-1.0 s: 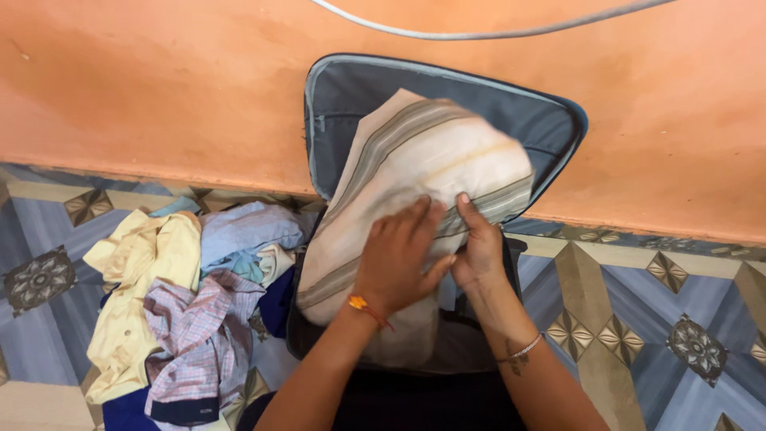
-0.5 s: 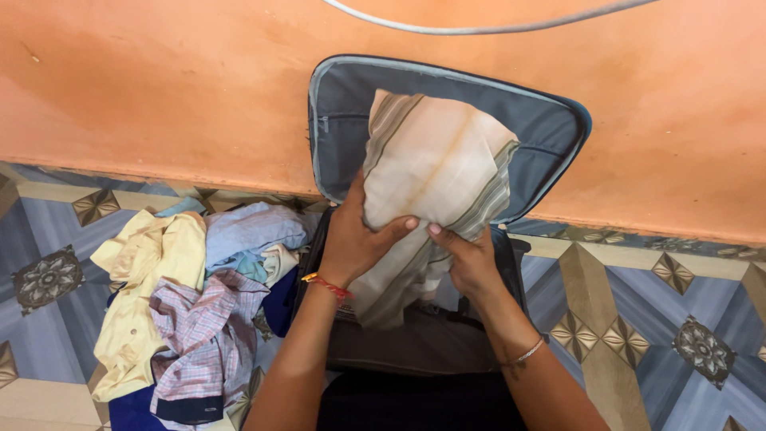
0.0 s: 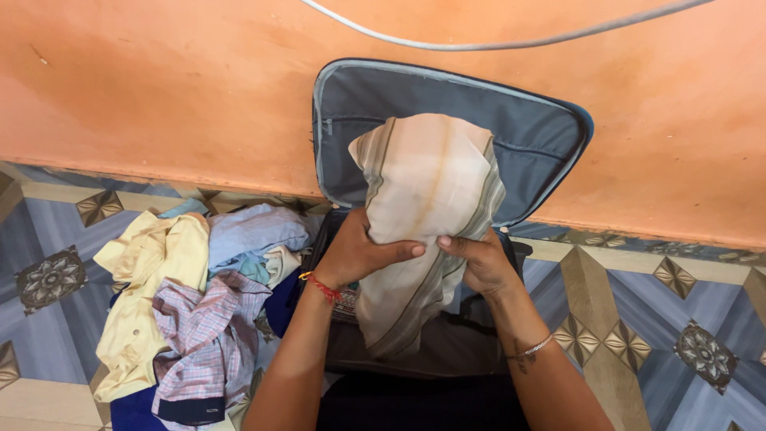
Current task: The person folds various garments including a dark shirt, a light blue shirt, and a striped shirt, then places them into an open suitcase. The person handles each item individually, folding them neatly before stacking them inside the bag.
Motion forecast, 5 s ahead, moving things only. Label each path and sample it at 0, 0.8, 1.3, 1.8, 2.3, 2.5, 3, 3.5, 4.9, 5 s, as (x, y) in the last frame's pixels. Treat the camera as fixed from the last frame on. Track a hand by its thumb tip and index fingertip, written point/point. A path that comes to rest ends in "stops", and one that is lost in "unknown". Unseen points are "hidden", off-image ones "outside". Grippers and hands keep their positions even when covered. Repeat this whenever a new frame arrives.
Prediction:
cream striped garment: (421, 215) (408, 209) (416, 215) (426, 221) (420, 225) (420, 223) (406, 236) (395, 250) (409, 256) (411, 255)
left hand: (421, 251)/(422, 217) (419, 235)/(415, 220) (419, 244)/(402, 190) (429, 227)/(372, 167) (417, 224)/(418, 207) (410, 220)/(421, 210) (415, 217)/(385, 175) (384, 190)/(393, 199) (426, 257)/(399, 201) (425, 260)/(404, 204)
right hand: (444, 242)/(439, 210) (413, 232)/(422, 202) (417, 233)/(417, 213) (426, 221)/(425, 212) (407, 248)/(407, 219) (409, 252)/(412, 211) (390, 256)/(391, 237) (381, 267)/(384, 236) (458, 199)/(425, 201) (461, 201)/(426, 200)

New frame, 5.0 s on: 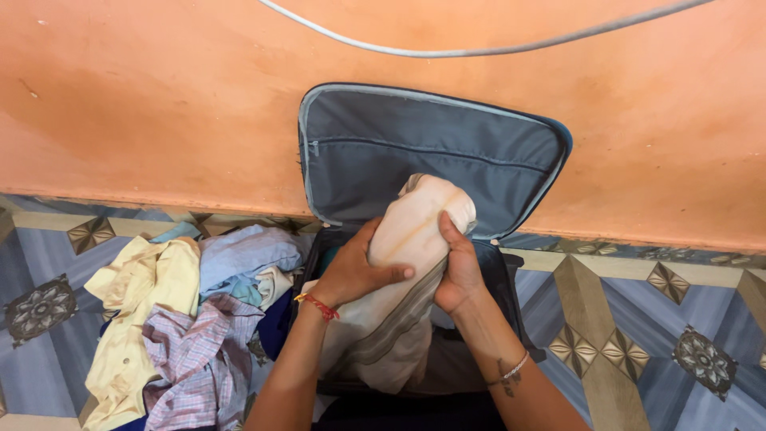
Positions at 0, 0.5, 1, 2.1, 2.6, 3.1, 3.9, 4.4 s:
cream striped garment: (400, 269) (394, 263) (382, 301) (409, 265) (398, 235) (417, 244) (421, 237) (428, 223)
left hand: (412, 274)/(391, 218) (399, 264)/(393, 226) (386, 291)/(398, 251) (434, 296)/(377, 211) (386, 244)/(365, 205) (416, 291)/(371, 196) (421, 278)/(380, 197) (431, 270)/(371, 180)
right hand: (446, 214)/(412, 214) (434, 205)/(421, 221) (405, 279)/(399, 219) (443, 224)/(446, 205) (432, 233)/(433, 208) (452, 223)/(449, 215) (463, 212)/(435, 207) (457, 216)/(422, 210)

